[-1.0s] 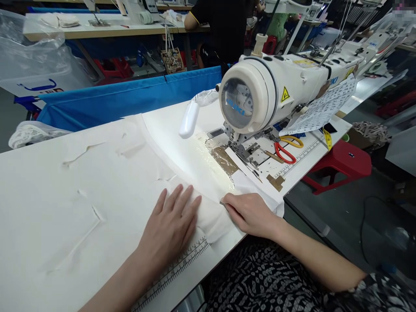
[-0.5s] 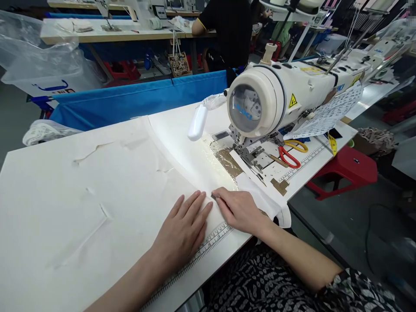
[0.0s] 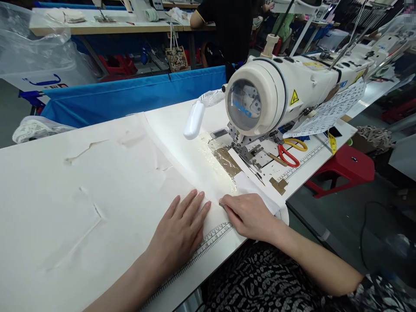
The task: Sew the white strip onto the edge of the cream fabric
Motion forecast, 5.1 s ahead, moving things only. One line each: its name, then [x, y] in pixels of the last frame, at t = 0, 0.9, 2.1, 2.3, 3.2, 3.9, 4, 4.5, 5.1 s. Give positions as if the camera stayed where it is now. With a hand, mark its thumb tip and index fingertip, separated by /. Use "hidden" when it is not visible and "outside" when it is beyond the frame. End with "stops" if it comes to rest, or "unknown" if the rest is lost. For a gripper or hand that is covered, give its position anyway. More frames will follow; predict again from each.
left hand: [202, 223]/[211, 204] [201, 224]/[211, 205] [196, 217]/[204, 198] [195, 216]/[204, 199] [201, 223]/[210, 204] [202, 223]/[211, 204] [202, 223]/[210, 204] [201, 223]/[211, 205] [203, 226]/[213, 206]
right hand: [225, 207]/[221, 208] [218, 204]/[213, 203] [208, 195]/[204, 193] [214, 199]/[209, 199] [214, 199]/[209, 197] [218, 198]/[213, 198] [216, 198]/[212, 198] [223, 193]/[219, 196] [220, 203]/[214, 201]

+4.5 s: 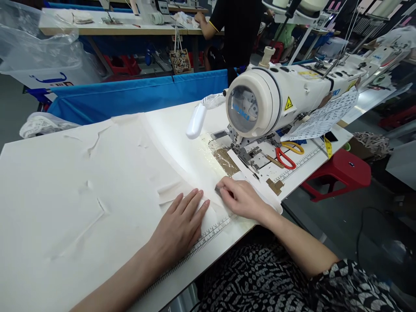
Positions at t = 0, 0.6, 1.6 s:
right hand: [221, 191]/[217, 194] [218, 201]/[212, 199] [210, 192]/[206, 191]

